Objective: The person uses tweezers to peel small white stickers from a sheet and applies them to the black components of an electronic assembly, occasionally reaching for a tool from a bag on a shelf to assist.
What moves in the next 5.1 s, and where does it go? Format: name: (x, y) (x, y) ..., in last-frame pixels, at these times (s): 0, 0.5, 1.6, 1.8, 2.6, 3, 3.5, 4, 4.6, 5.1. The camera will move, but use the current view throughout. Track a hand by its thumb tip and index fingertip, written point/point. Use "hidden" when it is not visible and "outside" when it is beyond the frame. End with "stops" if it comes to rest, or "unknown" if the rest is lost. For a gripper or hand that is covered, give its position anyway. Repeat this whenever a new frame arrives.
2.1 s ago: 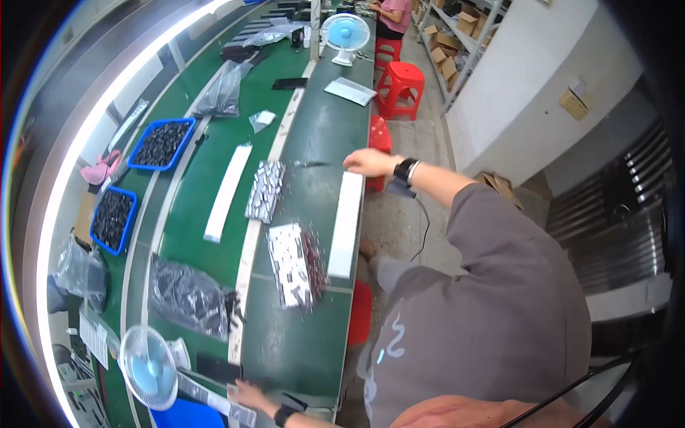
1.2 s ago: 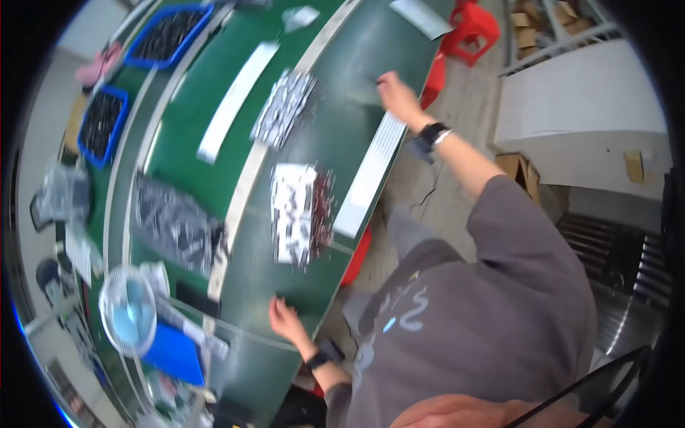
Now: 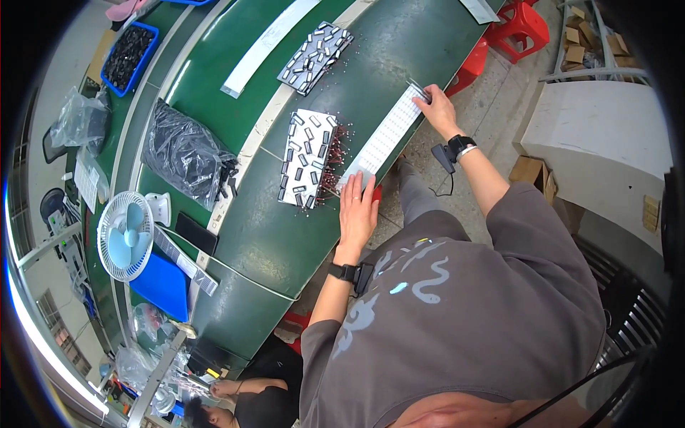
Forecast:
white sticker sheet: (382, 139) (391, 150) (389, 108) (383, 111) stops
black tweezers with long silver tips: (420, 91) (436, 104) (409, 97) (417, 80) (380, 94) (376, 99) (389, 89) (392, 107) (395, 113) (396, 111)
left hand: (375, 201)/(374, 181) (378, 202)/(381, 176) (383, 238)/(382, 227) (352, 232)/(344, 226) (349, 223)/(344, 215) (341, 214)/(336, 205) (348, 262)/(349, 251) (349, 254)/(350, 239) stops
right hand: (414, 100)/(428, 90) (428, 106)/(442, 102) (414, 105)/(405, 96) (419, 83)/(413, 75) (381, 84)/(367, 75) (379, 85)/(363, 75) (388, 85)/(369, 85) (385, 105)/(375, 116) (390, 104)/(382, 113) (381, 111)/(378, 114)

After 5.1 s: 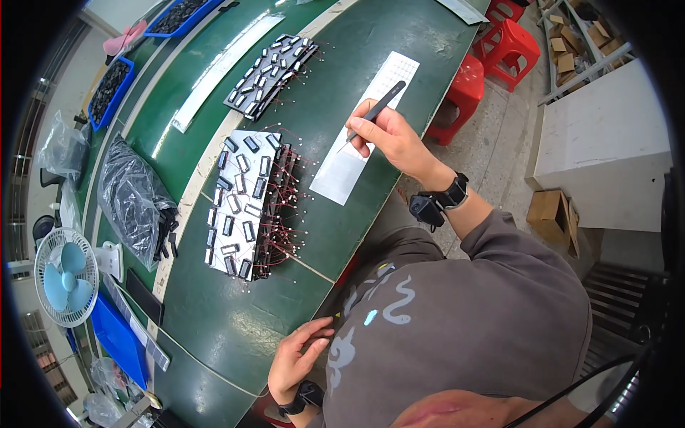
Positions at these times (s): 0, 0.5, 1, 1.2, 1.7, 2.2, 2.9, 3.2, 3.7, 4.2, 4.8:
black tweezers with long silver tips: (374, 113) (380, 104) (366, 123) (364, 136) (364, 139) (366, 135) (375, 132) (364, 135) (367, 136) (369, 136) (324, 172)
left hand: (324, 340)/(327, 321) (374, 289)/(372, 255) (373, 239)/(355, 192) stops
right hand: (354, 121)/(351, 129) (356, 115)/(356, 119) (348, 146)/(354, 144) (345, 159)/(352, 157) (344, 161)/(350, 158) (345, 162)/(350, 159) (342, 159)/(344, 152) (342, 157)/(345, 151) (346, 159)/(352, 155) (349, 159)/(355, 154) (300, 189)/(308, 180)

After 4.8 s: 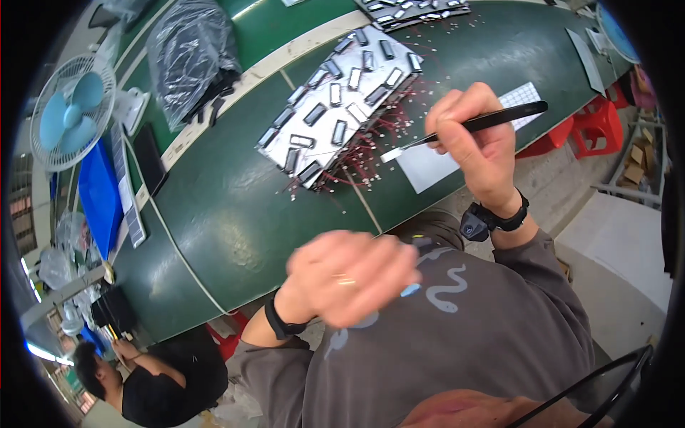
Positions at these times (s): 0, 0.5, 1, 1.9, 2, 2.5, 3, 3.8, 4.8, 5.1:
black tweezers with long silver tips: (473, 125) (400, 117) (423, 109) (360, 117) (361, 118) (361, 119) (446, 108) (495, 130) stops
left hand: (397, 262)/(400, 250) (313, 185)/(301, 169) (326, 172)/(326, 158) (316, 184)/(300, 174) (316, 184)/(300, 174) (316, 186)/(308, 180) (309, 183)/(307, 174) (434, 206)/(458, 171) stops
right hand: (439, 125)/(450, 121) (349, 141)/(355, 131) (381, 118)/(387, 112) (326, 150)/(332, 143) (326, 153)/(331, 146) (323, 154)/(329, 145) (395, 118)/(402, 101) (468, 134)/(473, 133) stops

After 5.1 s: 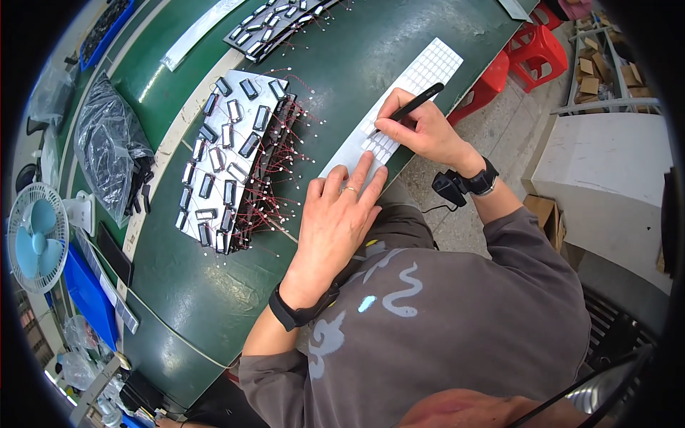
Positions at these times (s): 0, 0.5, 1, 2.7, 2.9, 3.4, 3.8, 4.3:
left hand: (371, 210)/(381, 170) (373, 212)/(385, 174) (349, 249)/(347, 234) unknown
right hand: (381, 128)/(385, 125) (388, 131)/(392, 129) (371, 110)/(376, 111) unknown

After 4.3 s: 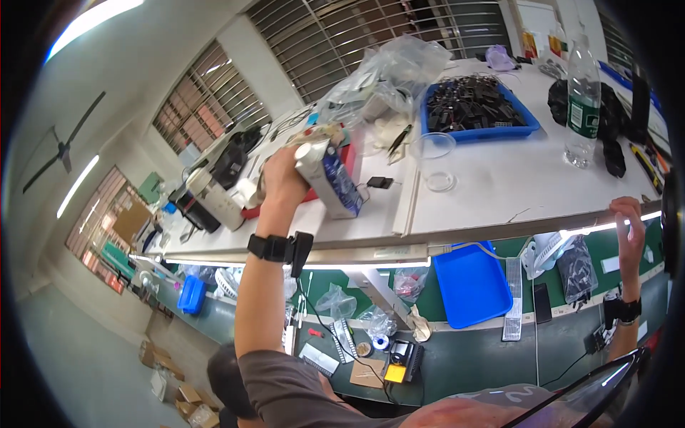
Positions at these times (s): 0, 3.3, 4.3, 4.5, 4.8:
black tweezers with short silver tips: hidden hidden (294, 157) (288, 153) (272, 145)
roll of white tape: hidden (304, 191) (287, 177) (280, 174) (280, 177)
left hand: (314, 164)/(311, 151) (306, 183)/(307, 177) (289, 171)/(303, 167) (285, 164)/(295, 157) (271, 147)/(285, 145)

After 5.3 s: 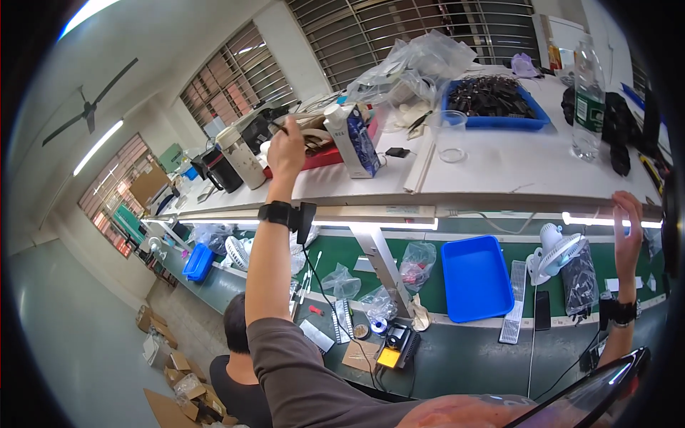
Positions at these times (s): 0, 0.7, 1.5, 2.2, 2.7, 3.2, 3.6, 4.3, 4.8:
black tweezers with short silver tips: (278, 126) (578, 413) (606, 408) (632, 366) (627, 365) (623, 369) (619, 371) (619, 370) (629, 362)
left hand: (290, 118)/(289, 131) (605, 387)/(604, 391) (587, 418)/(579, 427) (599, 396)/(608, 387) (588, 394)/(603, 382) (594, 391)/(606, 380) stops
right hand: (620, 215)/(618, 202) (606, 407)/(588, 416) (604, 406)/(596, 412) (632, 361)/(626, 367) (624, 361)/(621, 362) (618, 367)/(616, 368) (614, 369)/(613, 370) (613, 370)/(613, 371) (625, 360)/(624, 361)

